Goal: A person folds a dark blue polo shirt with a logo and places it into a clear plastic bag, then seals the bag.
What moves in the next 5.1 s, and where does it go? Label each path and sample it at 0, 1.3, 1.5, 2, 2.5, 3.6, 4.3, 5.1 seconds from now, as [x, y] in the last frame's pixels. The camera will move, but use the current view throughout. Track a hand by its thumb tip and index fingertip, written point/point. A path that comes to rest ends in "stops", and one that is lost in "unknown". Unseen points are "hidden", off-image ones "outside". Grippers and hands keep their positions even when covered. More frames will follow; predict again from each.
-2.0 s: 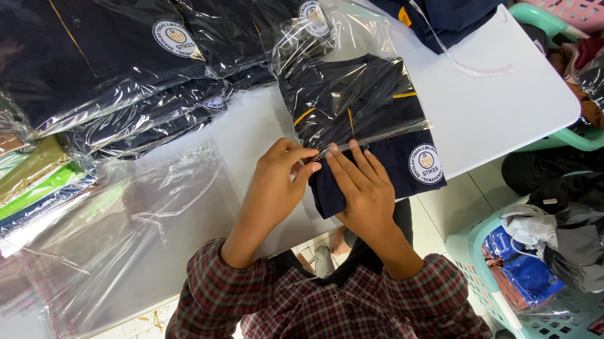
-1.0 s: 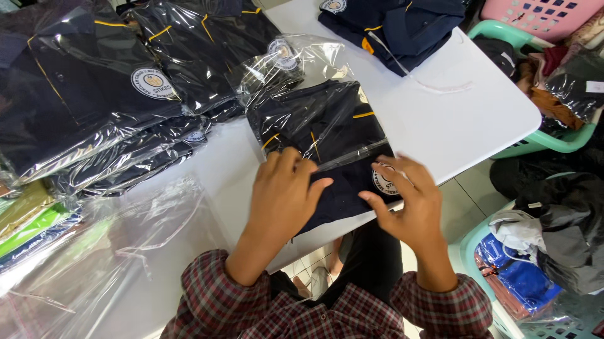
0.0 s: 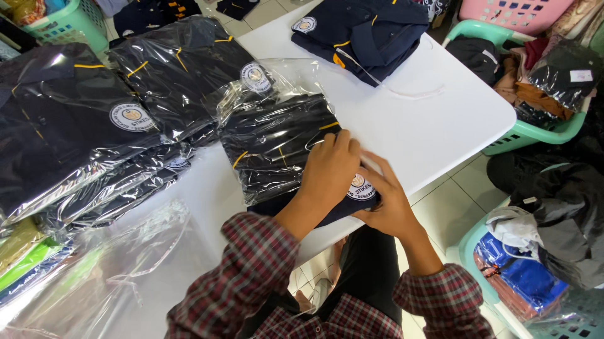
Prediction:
folded dark blue polo shirt: [294, 160] [290, 167] [288, 166] [286, 169] [289, 159] [284, 146] [282, 141] [296, 148]
clear plastic bag: [283, 132] [278, 136] [275, 140] [265, 149] [274, 136] [274, 126] [275, 128] [285, 128]
left hand: [352, 160]/[351, 162] [245, 217]/[250, 207] [243, 222]/[251, 217] [248, 230]/[255, 227] [261, 209]/[252, 194] [275, 179]/[274, 175] [275, 197]/[272, 186] [265, 221]/[264, 219]
right hand: [343, 217]/[353, 174] [272, 224]/[254, 213] [276, 221]/[256, 205] [278, 213]/[257, 191] [279, 194]/[286, 186] [299, 178]/[308, 164] [299, 173]/[308, 165] [284, 207]/[278, 166]

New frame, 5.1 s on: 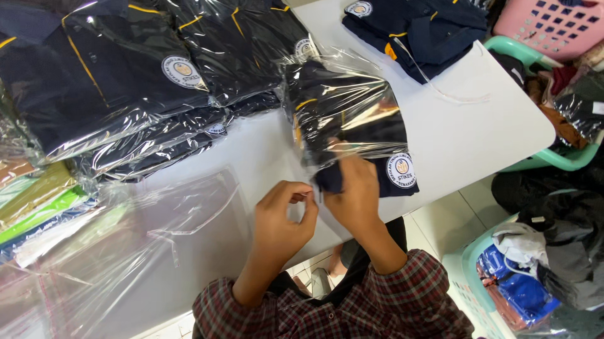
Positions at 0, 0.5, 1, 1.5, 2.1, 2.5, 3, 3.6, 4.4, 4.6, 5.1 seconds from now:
clear plastic bag: [343, 108] [340, 113] [345, 116] [337, 109] [333, 109] [342, 112] [348, 119] [351, 127] [341, 110] [337, 111] [348, 110]
left hand: [313, 200]/[315, 197] [389, 205]/[396, 204] [396, 173]/[403, 161] [386, 160]/[399, 138] [385, 155]/[397, 135] [388, 166]/[399, 147] [377, 168]/[396, 153] [338, 212]/[350, 188] [292, 171]/[295, 153] [301, 178]/[292, 156] [301, 178]/[303, 179]
right hand: [326, 189]/[332, 145] [416, 174]/[421, 148] [411, 157]/[409, 150] [394, 152]/[394, 149] [372, 150]/[373, 150] [400, 163]/[409, 143] [408, 174]/[406, 170] [381, 223]/[375, 223] [327, 176]/[330, 166] [327, 172]/[330, 160] [335, 175]/[330, 144]

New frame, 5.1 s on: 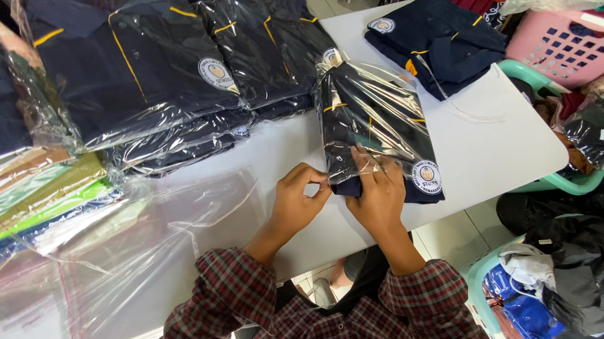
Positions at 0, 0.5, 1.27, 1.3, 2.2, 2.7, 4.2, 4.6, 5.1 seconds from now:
clear plastic bag: [376, 121] [380, 122] [392, 136] [392, 137] [372, 138] [373, 136] [384, 139] [385, 144] [386, 144]
left hand: [322, 184]/[325, 185] [333, 194]/[334, 182] [359, 218]/[351, 230] [358, 215]/[351, 225] [424, 183]/[434, 171] [413, 178]/[425, 162] [317, 193]/[321, 196] [316, 224]/[319, 228] [330, 170]/[351, 170]
right hand: [354, 183]/[354, 153] [353, 187]/[347, 149] [349, 171]/[349, 139] [347, 173]/[349, 141] [433, 179]/[432, 176] [436, 194]/[436, 188] [438, 210]/[433, 201] [435, 212]/[433, 201] [444, 207]/[427, 181]

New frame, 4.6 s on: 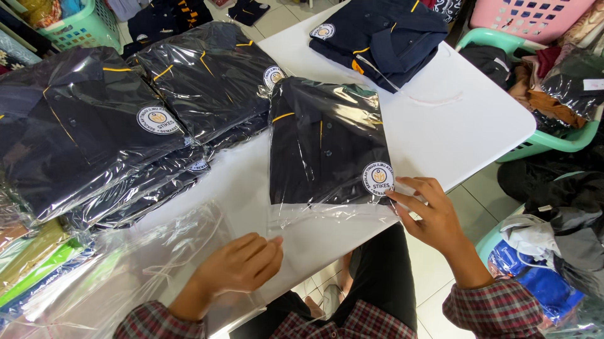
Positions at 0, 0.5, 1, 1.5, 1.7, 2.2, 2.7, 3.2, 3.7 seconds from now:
folded dark blue polo shirt: [328, 143] [329, 148] [321, 169] [300, 221] [300, 221] [301, 224] [298, 223] [307, 226] [306, 216]
clear plastic bag: [328, 151] [329, 151] [321, 162] [299, 216] [298, 216] [299, 217] [295, 217] [305, 220] [304, 211]
left hand: [274, 243]/[277, 247] [282, 187]/[299, 184] [255, 178]/[240, 132] [243, 181]/[226, 155] [220, 176]/[215, 162] [220, 186]/[222, 179] [218, 187]/[221, 179] [284, 162]/[270, 145] [315, 147]/[306, 146]
right hand: [395, 206]/[389, 196] [400, 200]/[377, 179] [416, 111]/[416, 83] [342, 132]/[342, 140] [334, 134]/[332, 144] [310, 130]/[309, 134] [319, 137]/[312, 134] [320, 133]/[319, 134] [322, 129]/[318, 130]

